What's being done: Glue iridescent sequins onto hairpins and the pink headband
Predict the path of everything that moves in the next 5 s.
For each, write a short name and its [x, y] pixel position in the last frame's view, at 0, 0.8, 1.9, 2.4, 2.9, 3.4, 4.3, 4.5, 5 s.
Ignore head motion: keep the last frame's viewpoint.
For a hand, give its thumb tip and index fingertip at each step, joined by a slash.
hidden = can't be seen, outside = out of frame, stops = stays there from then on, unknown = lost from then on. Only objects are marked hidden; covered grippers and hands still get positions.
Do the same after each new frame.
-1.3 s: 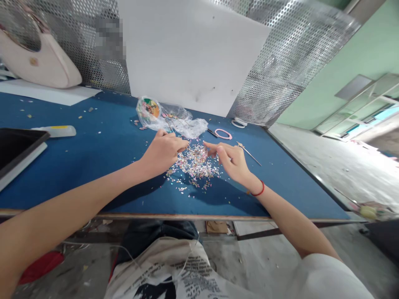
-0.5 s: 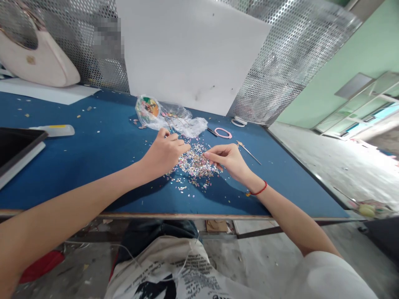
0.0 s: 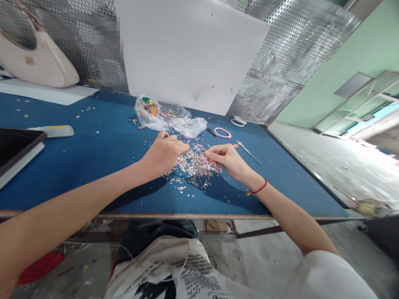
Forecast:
right hand: [205, 151]/[208, 163] [202, 156]/[205, 165] [203, 153]/[205, 166] [202, 154]/[203, 159] [203, 152]/[204, 162] [198, 160]/[203, 166] [202, 156]/[204, 164] [201, 158]/[204, 164] [203, 154]/[204, 161]

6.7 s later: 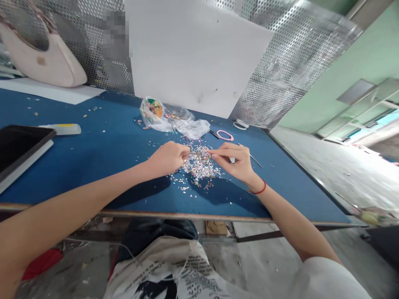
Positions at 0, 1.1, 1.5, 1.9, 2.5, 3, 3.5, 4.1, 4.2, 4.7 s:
gold hairpin with sequin-covered head: [192, 152] [192, 152] [192, 152] [193, 153] [192, 152] [192, 153] [191, 150] [198, 147] [199, 149] [203, 155]
left hand: [178, 159]/[181, 161] [177, 160]/[182, 163] [177, 160]/[181, 164] [177, 160]/[181, 163] [176, 160]/[179, 160] [176, 160]/[179, 160] [178, 157]/[182, 160] [199, 150]/[198, 159] [202, 152]/[199, 160] [207, 160]/[203, 168]
right hand: [214, 156]/[207, 154] [215, 155]/[209, 155] [213, 158]/[209, 158] [217, 157]/[207, 158] [218, 160]/[205, 152] [217, 160]/[206, 155] [221, 149]/[219, 150] [218, 144]/[211, 133] [217, 146]/[211, 136] [218, 147]/[213, 139]

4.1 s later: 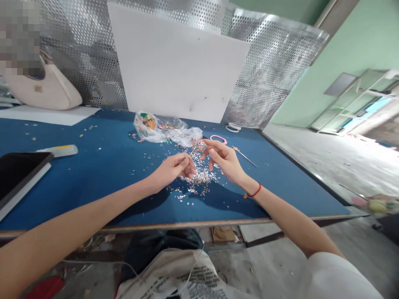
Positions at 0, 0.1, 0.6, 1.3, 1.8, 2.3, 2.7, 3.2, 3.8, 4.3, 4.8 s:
gold hairpin with sequin-covered head: [190, 155] [192, 157] [196, 163] [199, 167] [195, 161] [192, 158] [194, 160] [196, 163] stops
left hand: [192, 158]/[192, 167] [195, 160]/[193, 167] [200, 168]/[198, 175] [206, 172]/[202, 180] [200, 166]/[197, 176] [197, 163]/[195, 172] [197, 165]/[195, 174] [201, 168]/[197, 176] stops
right hand: [209, 151]/[202, 141] [208, 153]/[202, 144] [209, 154]/[203, 147] [211, 156]/[208, 157] [216, 146]/[213, 148] [222, 142]/[219, 144] [216, 143]/[213, 143] [208, 153]/[207, 157] [211, 150]/[209, 161] [207, 153]/[208, 160] [206, 154]/[208, 161]

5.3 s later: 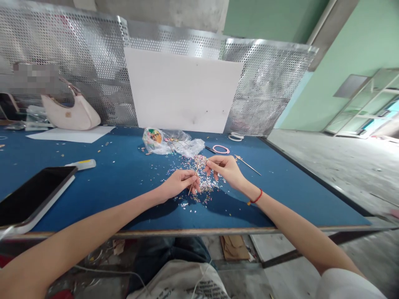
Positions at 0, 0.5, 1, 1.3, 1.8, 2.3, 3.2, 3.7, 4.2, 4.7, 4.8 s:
right hand: [206, 162]/[205, 168] [208, 160]/[205, 168] [214, 155]/[208, 167] [208, 161]/[209, 169] [208, 160]/[211, 170] [210, 160]/[212, 172] [212, 157]/[209, 171] [207, 162]/[213, 175] [207, 163]/[209, 169] stops

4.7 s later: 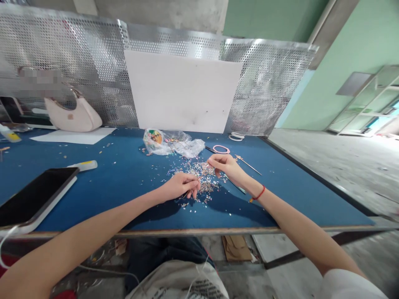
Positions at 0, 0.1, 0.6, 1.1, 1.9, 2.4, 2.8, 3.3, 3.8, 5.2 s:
left hand: [202, 184]/[198, 192] [202, 184]/[198, 192] [201, 184]/[196, 192] [199, 181]/[196, 189] [199, 184]/[196, 191] [200, 184]/[196, 192] [197, 183]/[197, 192] [197, 183]/[196, 192] [195, 181]/[193, 189] [194, 176]/[193, 184]
right hand: [208, 161]/[212, 168] [207, 163]/[212, 170] [210, 161]/[215, 168] [212, 155]/[211, 171] [207, 166]/[209, 172] [208, 166]/[211, 173] [210, 159]/[209, 173] [207, 162]/[212, 175] [208, 160]/[205, 173] [203, 168]/[207, 175]

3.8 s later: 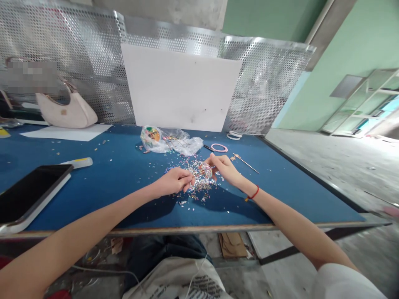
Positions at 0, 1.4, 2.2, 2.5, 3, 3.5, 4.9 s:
left hand: [193, 179]/[191, 187] [192, 174]/[191, 182] [193, 178]/[192, 186] [194, 180]/[192, 188] [194, 181]/[193, 189] [195, 181]/[193, 189] [192, 170]/[191, 177]
right hand: [207, 157]/[203, 171] [202, 165]/[205, 173] [201, 164]/[199, 171] [201, 164]/[201, 173] [200, 168]/[203, 173] [202, 164]/[212, 173] [204, 163]/[202, 169]

